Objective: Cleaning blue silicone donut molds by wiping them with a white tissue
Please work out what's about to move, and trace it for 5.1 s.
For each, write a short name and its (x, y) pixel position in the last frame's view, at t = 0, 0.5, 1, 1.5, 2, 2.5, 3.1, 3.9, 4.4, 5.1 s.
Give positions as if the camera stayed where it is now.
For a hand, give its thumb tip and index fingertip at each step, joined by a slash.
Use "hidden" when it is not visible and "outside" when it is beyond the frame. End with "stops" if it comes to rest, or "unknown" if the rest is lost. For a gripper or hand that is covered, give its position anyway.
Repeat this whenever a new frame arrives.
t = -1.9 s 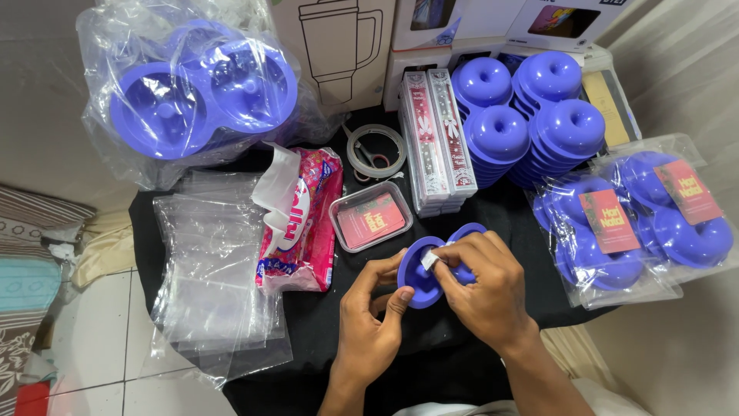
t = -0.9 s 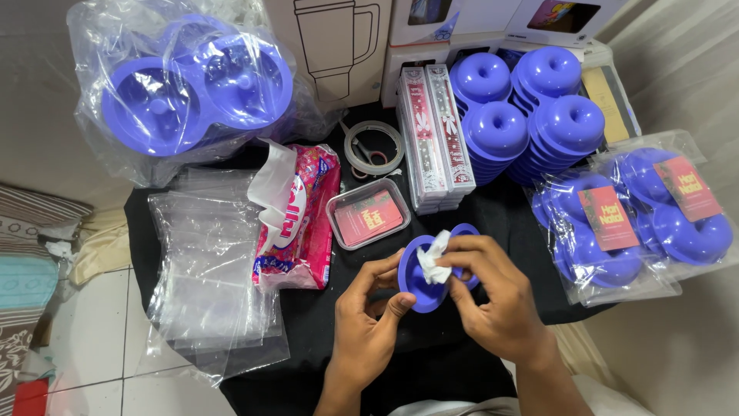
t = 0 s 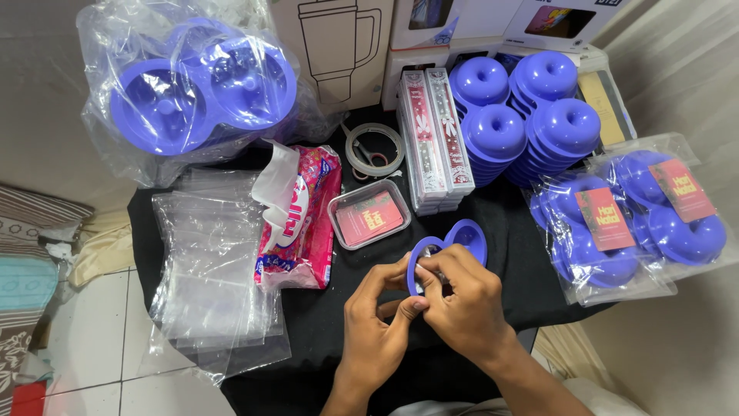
blue double donut mold: (445, 257) (429, 261) (429, 260) (435, 255) (434, 261) (432, 256) (427, 281) (423, 283) (407, 274) (411, 280)
crumpled white tissue: (425, 266) (437, 248) (419, 268) (419, 252) (424, 260) (414, 280) (434, 234) (403, 249) (433, 275) (470, 251)
left hand: (427, 295)/(414, 260) (403, 287)/(394, 251) (403, 284)/(393, 248) (416, 299)/(402, 258) (413, 297)/(399, 253) (409, 294)/(393, 251) (398, 307)/(400, 256) (409, 301)/(395, 249) (364, 292)/(368, 241) (340, 281)/(348, 282)
right hand: (425, 264)/(422, 272) (430, 248)/(436, 245) (430, 269)/(415, 251) (419, 264)/(416, 273) (443, 259)/(429, 254) (420, 284)/(431, 267) (447, 248)/(442, 237) (411, 268)/(407, 260) (456, 280)/(434, 289) (481, 277)/(478, 263)

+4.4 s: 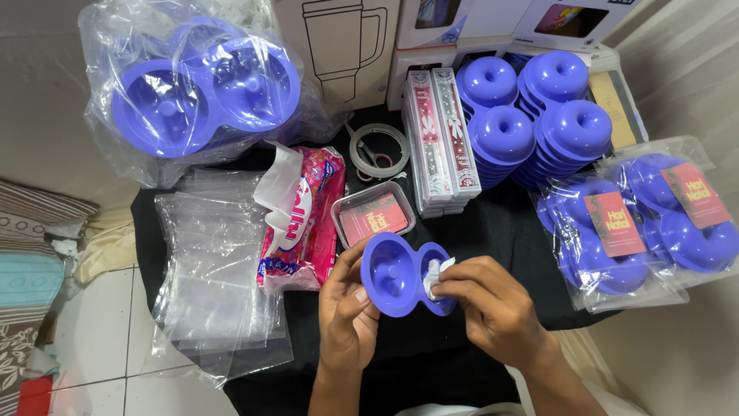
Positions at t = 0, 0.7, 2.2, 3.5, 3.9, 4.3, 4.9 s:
blue double donut mold: (410, 276) (414, 281) (419, 282) (434, 310) (431, 316) (431, 317) (433, 322)
crumpled white tissue: (436, 277) (474, 254) (438, 265) (437, 253) (428, 266) (431, 271) (432, 302)
left hand: (367, 294)/(371, 241) (342, 281)/(350, 282) (416, 312)/(387, 240) (432, 330)/(423, 245) (431, 334)/(426, 250) (415, 321)/(422, 245) (424, 315)/(425, 246)
right hand: (460, 283)/(437, 292) (486, 279)/(483, 265) (439, 276)/(441, 261) (436, 276)/(448, 259) (426, 290)/(418, 284) (460, 299)/(454, 295) (438, 299)/(429, 298)

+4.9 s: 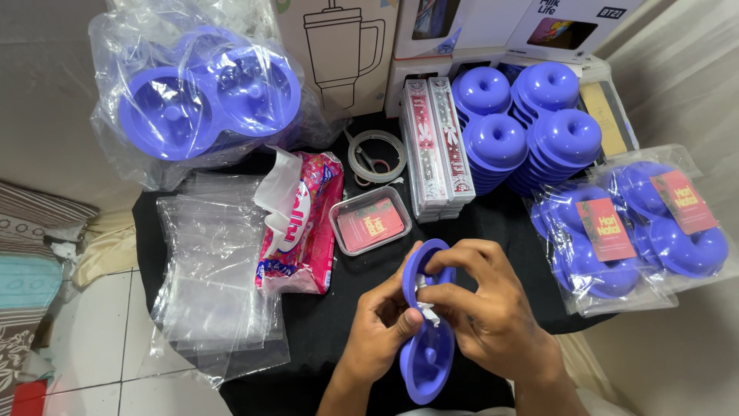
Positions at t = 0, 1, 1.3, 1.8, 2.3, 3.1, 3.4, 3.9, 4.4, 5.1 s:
blue double donut mold: (427, 322) (424, 297) (423, 302) (433, 312) (423, 301) (404, 291) (403, 289) (425, 317) (426, 312) (398, 285)
crumpled white tissue: (426, 303) (439, 295) (475, 251) (436, 256) (434, 265) (433, 274) (406, 307) (425, 232) (473, 253) (434, 272)
left hand: (418, 315)/(420, 249) (443, 322)/(406, 243) (415, 310)/(402, 240) (431, 315)/(419, 246) (423, 320)/(398, 245) (395, 314)/(374, 245) (395, 309)/(373, 239) (411, 331)/(407, 246) (397, 318)/(410, 246) (372, 297)/(388, 264)
right hand: (431, 300)/(423, 298) (429, 291)/(433, 310) (489, 255)/(478, 249) (441, 256)/(433, 255) (436, 267)/(439, 268) (437, 286)/(432, 274) (411, 319)/(405, 314) (441, 241)/(437, 230) (495, 259)/(495, 252) (474, 282)/(459, 275)

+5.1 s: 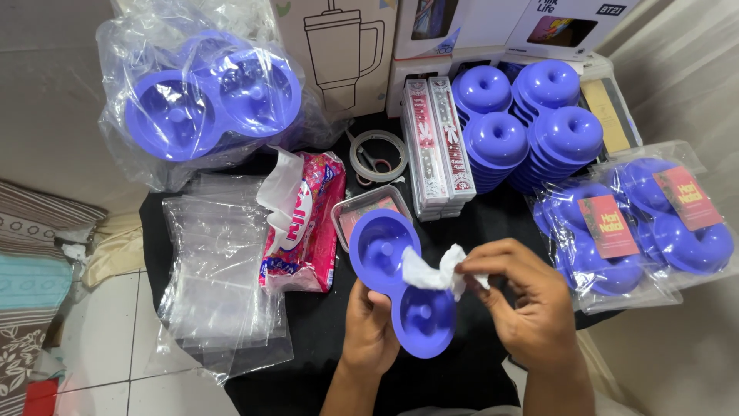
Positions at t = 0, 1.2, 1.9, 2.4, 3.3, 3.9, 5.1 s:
blue double donut mold: (402, 284) (381, 286) (396, 306) (403, 304) (396, 303) (396, 312) (396, 301)
crumpled white tissue: (436, 270) (429, 306) (442, 274) (436, 297) (433, 300) (442, 295) (446, 300)
left hand: (375, 296)/(392, 263) (402, 316)/(365, 264) (415, 348)/(353, 270) (409, 334)/(372, 268) (411, 343)/(366, 263) (420, 355)/(356, 279) (415, 334)/(393, 267)
right hand: (476, 280)/(462, 274) (424, 315)/(435, 335) (451, 288)/(449, 282) (432, 307)/(421, 290) (435, 311)/(435, 284) (464, 289)/(472, 281) (442, 315)/(445, 290)

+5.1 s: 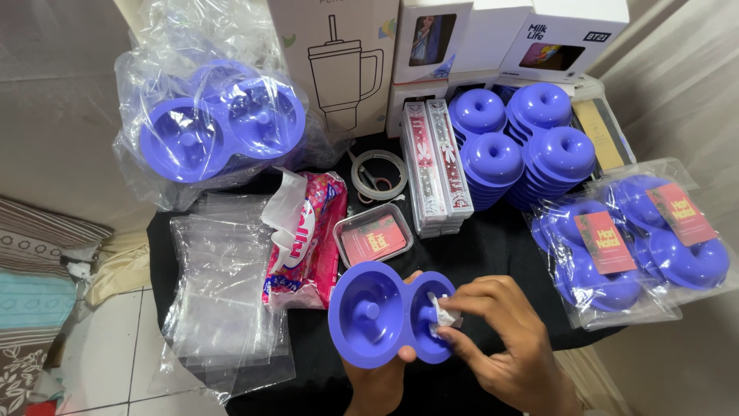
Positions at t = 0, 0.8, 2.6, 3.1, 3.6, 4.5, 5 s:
blue double donut mold: (397, 315) (407, 314) (399, 295) (385, 295) (384, 294) (390, 315) (381, 315)
crumpled white tissue: (446, 314) (430, 319) (475, 283) (451, 324) (475, 282) (433, 329) (466, 345)
left hand: (416, 348)/(394, 282) (424, 351)/(389, 275) (396, 309)/(366, 263) (380, 313)/(326, 265) (373, 332)/(307, 263) (410, 380)/(325, 293) (342, 353)/(319, 271)
right hand: (442, 329)/(445, 305) (434, 332)/(434, 336) (455, 285)/(455, 271) (470, 349)/(440, 305) (472, 291)/(466, 284) (447, 344)/(446, 341) (463, 343)/(482, 337)

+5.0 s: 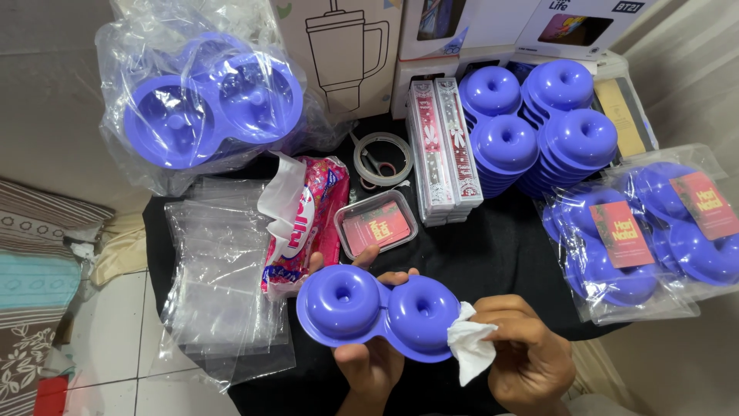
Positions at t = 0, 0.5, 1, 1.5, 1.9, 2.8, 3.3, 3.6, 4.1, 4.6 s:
blue double donut mold: (381, 312) (393, 323) (429, 332) (395, 313) (387, 309) (381, 315) (384, 319) (404, 321) (407, 320) (400, 323)
crumpled white tissue: (470, 343) (468, 310) (460, 329) (434, 290) (416, 315) (463, 305) (453, 309) (466, 306) (462, 302) (457, 301)
left hand: (338, 354)/(316, 264) (389, 334)/(340, 250) (431, 367)/(396, 247) (408, 355)/(349, 249) (410, 351)/(348, 257) (393, 361)/(326, 255) (403, 367)/(337, 257) (388, 325)/(359, 257) (395, 315)/(359, 259) (422, 364)/(349, 265)
right hand: (466, 342)/(487, 335) (473, 304)/(467, 301) (467, 309)/(465, 316) (460, 318)/(439, 287) (428, 346)/(416, 331) (464, 309)/(461, 290) (453, 325)/(439, 310) (488, 301)/(455, 308) (496, 311)/(466, 323) (471, 297)/(463, 292)

